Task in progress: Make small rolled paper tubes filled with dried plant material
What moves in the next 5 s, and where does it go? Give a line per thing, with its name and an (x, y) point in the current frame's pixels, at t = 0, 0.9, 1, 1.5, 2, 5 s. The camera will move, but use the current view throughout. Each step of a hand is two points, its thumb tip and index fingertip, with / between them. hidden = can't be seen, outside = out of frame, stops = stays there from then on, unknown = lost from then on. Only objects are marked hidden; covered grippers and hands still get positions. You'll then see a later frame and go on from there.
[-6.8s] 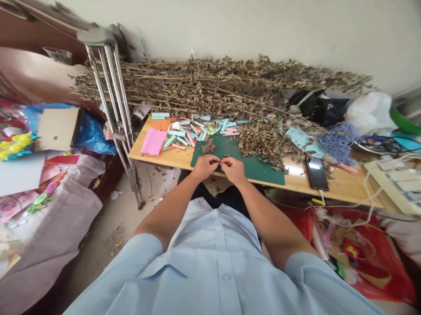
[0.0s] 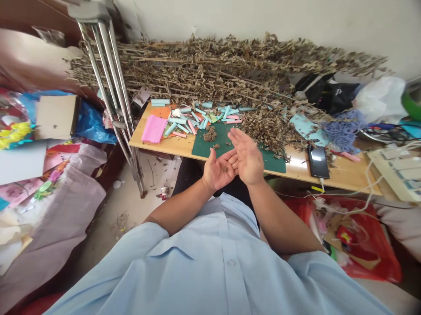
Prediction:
small dried leaf pellet: (220, 167) (223, 158) (232, 147) (234, 149) (230, 147) hidden
left hand: (213, 148)/(237, 147) (204, 150)/(221, 148) (202, 151)/(218, 149) (198, 150)/(211, 149) (201, 151)/(213, 153) unknown
right hand: (239, 150)/(235, 130) (226, 156)/(224, 155) (232, 147)/(232, 147) (234, 149)/(232, 144) (230, 148)/(230, 148) unknown

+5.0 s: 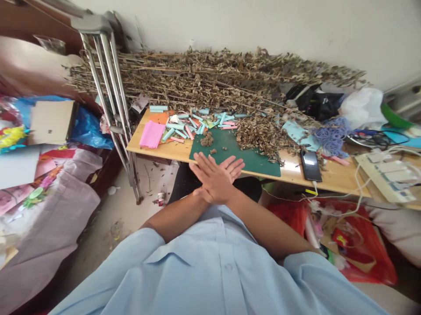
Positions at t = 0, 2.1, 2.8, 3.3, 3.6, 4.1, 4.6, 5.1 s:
small dried leaf pellet: hidden (224, 181) (220, 177) (232, 151) (229, 149) stops

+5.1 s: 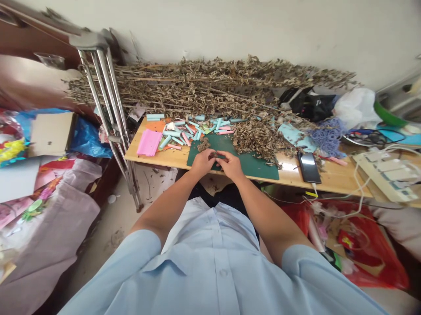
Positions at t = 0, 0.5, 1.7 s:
small dried leaf pellet: hidden (218, 159) (206, 153)

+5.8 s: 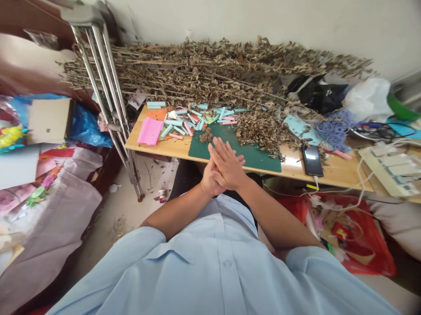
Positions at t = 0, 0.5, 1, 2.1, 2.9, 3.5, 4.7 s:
small dried leaf pellet: hidden hidden (222, 172) (234, 152) (225, 151) hidden hidden

